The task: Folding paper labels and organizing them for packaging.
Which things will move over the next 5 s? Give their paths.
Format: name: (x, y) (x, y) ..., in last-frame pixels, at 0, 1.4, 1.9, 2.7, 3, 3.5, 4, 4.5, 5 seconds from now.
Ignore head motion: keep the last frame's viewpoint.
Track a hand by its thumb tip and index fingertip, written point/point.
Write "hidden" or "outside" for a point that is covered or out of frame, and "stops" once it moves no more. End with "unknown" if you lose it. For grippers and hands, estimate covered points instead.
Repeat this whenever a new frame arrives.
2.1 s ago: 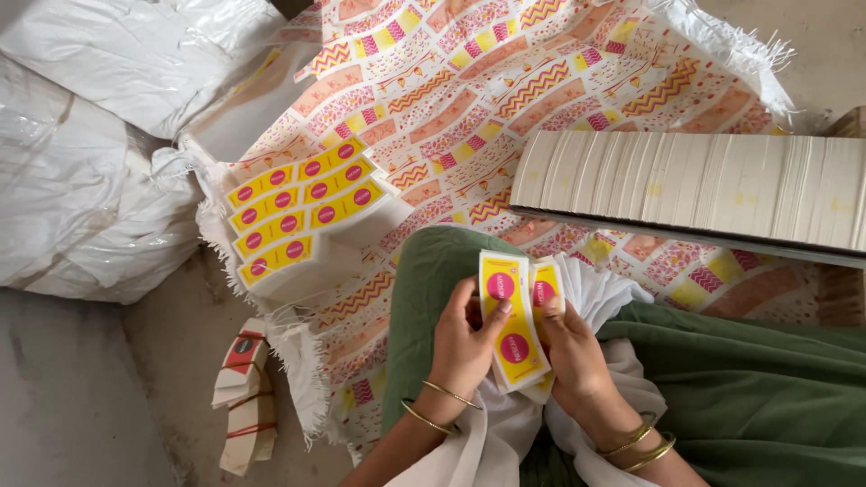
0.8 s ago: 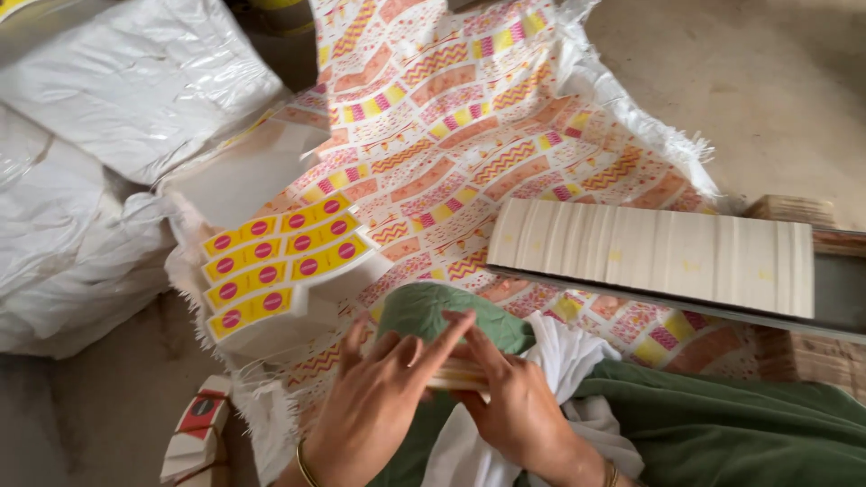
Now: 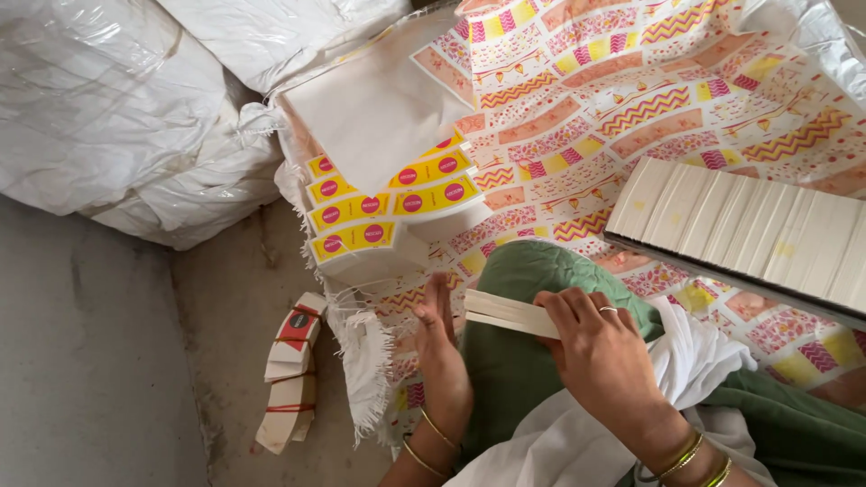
stack of yellow and pink paper labels: (525, 317) (553, 303) (547, 305) (540, 292) (647, 261) outside outside outside outside
left hand: (436, 313)/(461, 276) (519, 304)/(529, 274) (479, 308)/(492, 268) (506, 293)/(517, 273) (608, 247)/(639, 227) (857, 338)/outside outside outside outside
right hand: (546, 341)/(542, 301) (562, 322)/(563, 276) (533, 316)/(544, 284) (555, 311)/(570, 270) (663, 301)/(678, 255) outside outside outside outside

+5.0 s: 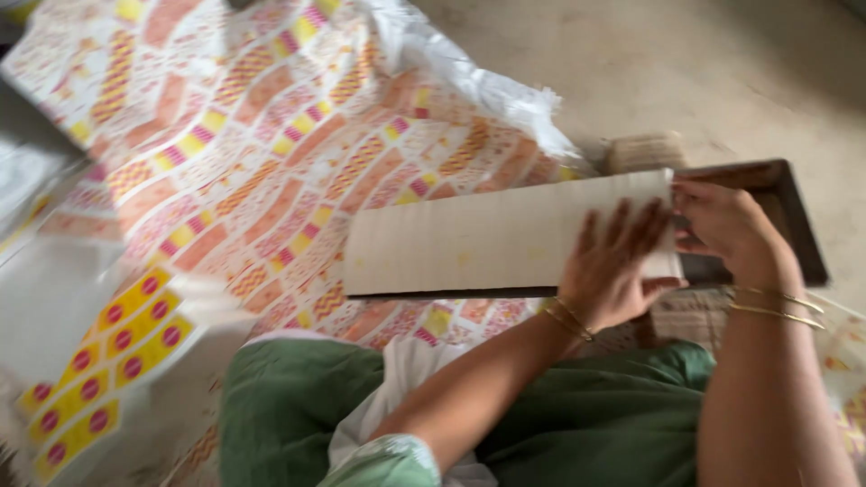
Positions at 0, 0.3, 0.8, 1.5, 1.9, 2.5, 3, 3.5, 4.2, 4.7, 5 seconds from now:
stack of yellow and pink paper labels: (138, 342) (138, 342) (138, 342) (99, 350) (127, 342) (101, 344) (149, 291) (180, 474) outside outside outside
left hand: (682, 289)/(665, 206) (523, 264)/(513, 223) (104, 387)/(102, 376) (110, 363)/(89, 350) (119, 364)/(95, 354) (106, 364)/(87, 344) (102, 363)/(94, 348) (169, 385)/(167, 375) outside/(375, 458) outside/(356, 446) (419, 427)/(405, 429)

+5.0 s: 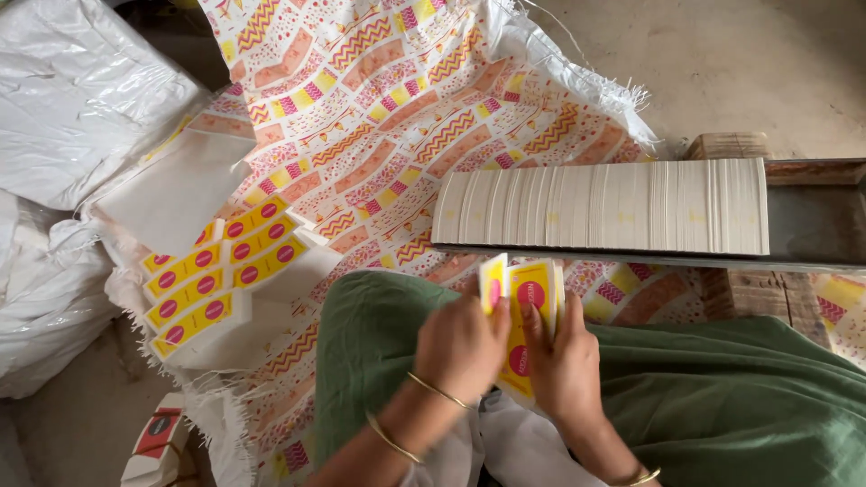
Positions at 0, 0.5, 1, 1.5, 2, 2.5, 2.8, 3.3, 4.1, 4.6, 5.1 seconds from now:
stack of yellow and pink paper labels: (521, 325) (540, 321) (508, 331) (352, 352) (358, 348) (352, 353) (363, 340) (359, 345) (332, 346) (333, 348) (358, 342)
left hand: (515, 306)/(494, 313) (430, 268)/(444, 262) (500, 306)/(479, 266) (367, 374)/(344, 323) (270, 381)/(289, 334) (283, 352)/(264, 310) (334, 304)/(330, 290) (342, 310)/(333, 283) (246, 352)/(257, 308) (258, 371)/(280, 324) (340, 297)/(334, 286)
right hand: (527, 309)/(547, 313) (555, 293)/(537, 284) (512, 323)/(498, 308) (382, 379)/(369, 329) (372, 371)/(363, 326) (380, 367)/(349, 333) (377, 324)/(373, 283) (349, 354)/(348, 302) (336, 364)/(342, 327) (345, 361)/(344, 328) (348, 360)/(360, 329)

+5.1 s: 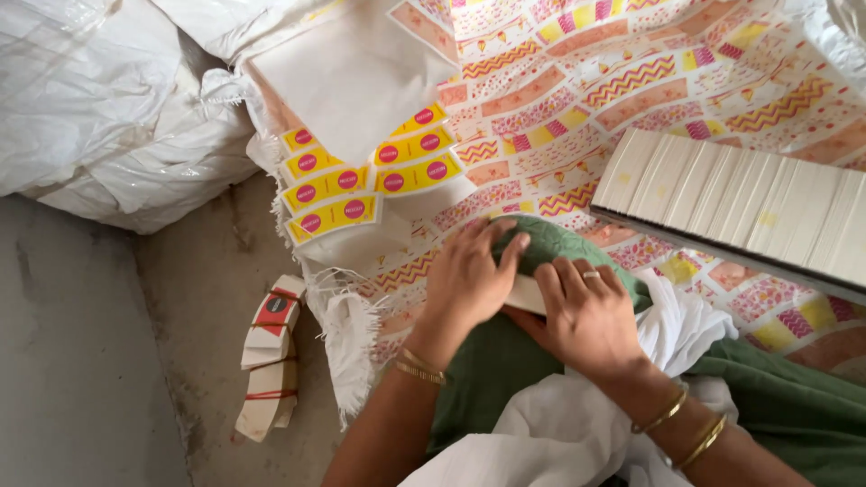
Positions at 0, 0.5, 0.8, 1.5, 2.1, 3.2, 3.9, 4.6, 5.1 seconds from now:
stack of yellow and pink paper labels: (528, 294) (514, 289) (521, 286) (505, 281) (510, 282) (501, 281) (687, 268) outside outside
left hand: (521, 239)/(506, 224) (501, 288)/(497, 249) (505, 296)/(498, 262) (483, 300)/(469, 237) (441, 288)/(448, 242) (433, 263)/(470, 219) (636, 260)/(643, 211) outside outside
right hand: (514, 308)/(543, 281) (510, 305)/(543, 282) (517, 305)/(543, 267) (506, 300)/(522, 260) (506, 304)/(528, 264) (503, 299)/(522, 266) (708, 302)/(727, 266) outside outside

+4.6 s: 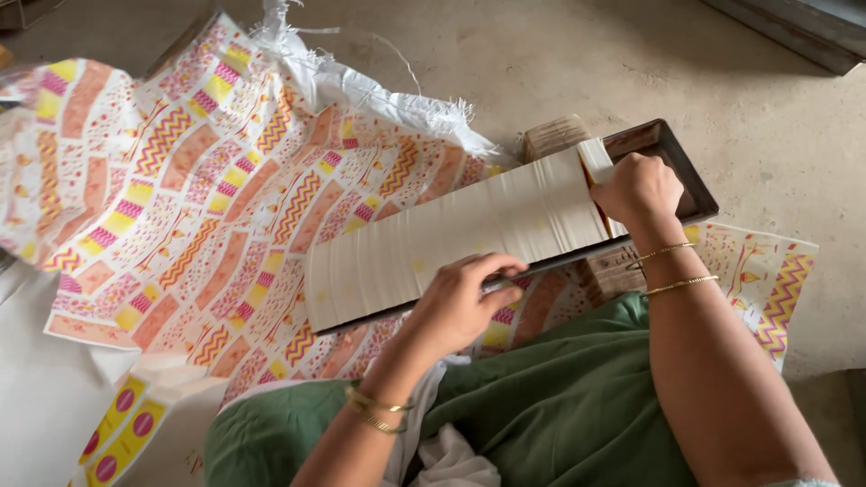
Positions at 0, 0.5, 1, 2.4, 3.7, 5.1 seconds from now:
stack of yellow and pink paper labels: (602, 183) (601, 195) (607, 200) hidden hidden hidden
stack of yellow and pink paper labels: hidden hidden hidden (11, 473) outside (326, 422)
left hand: (517, 293)/(518, 265) (610, 245)/(593, 192) (614, 210)/(572, 146) (52, 478)/(28, 479) outside (292, 439)/(292, 440)
right hand: (603, 190)/(625, 184) (611, 150)/(622, 153) (607, 172)/(596, 165) unknown

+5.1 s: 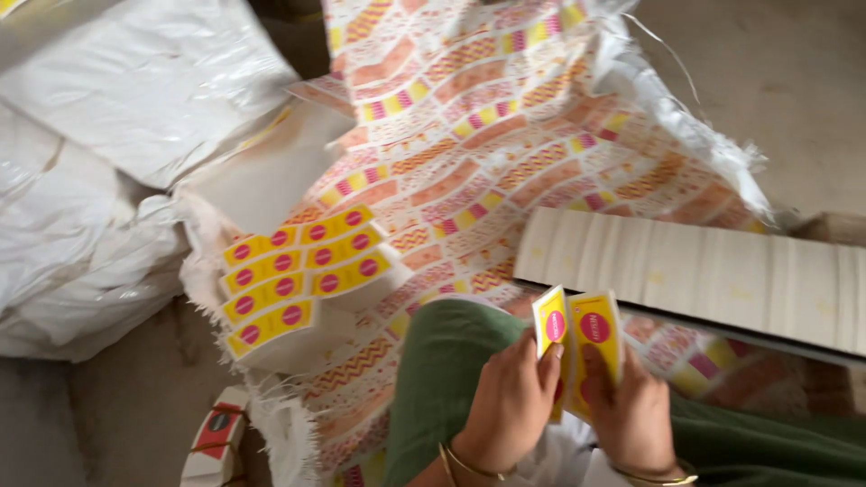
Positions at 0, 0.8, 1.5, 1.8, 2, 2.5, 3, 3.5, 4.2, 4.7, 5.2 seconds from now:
stack of yellow and pink paper labels: (575, 352) (587, 360) (457, 381) (406, 383) (406, 383) (407, 386) (443, 383) (434, 388) (410, 376) (418, 379) (598, 289)
left hand: (561, 347)/(548, 348) (579, 341)/(575, 329) (450, 427)/(425, 365) (323, 416)/(326, 365) (324, 407)/(354, 360) (338, 410)/(351, 361) (412, 339)/(404, 318) (410, 347)/(404, 321) (320, 368)/(348, 327) (395, 390)/(389, 356) (549, 283)/(555, 242)
right hand: (589, 350)/(594, 353) (617, 358)/(600, 337) (493, 400)/(484, 356) (442, 394)/(416, 360) (445, 393)/(421, 356) (444, 394)/(415, 360) (510, 344)/(488, 316) (418, 419)/(426, 352) (444, 384)/(430, 349) (449, 385)/(437, 354) (621, 317)/(622, 284)

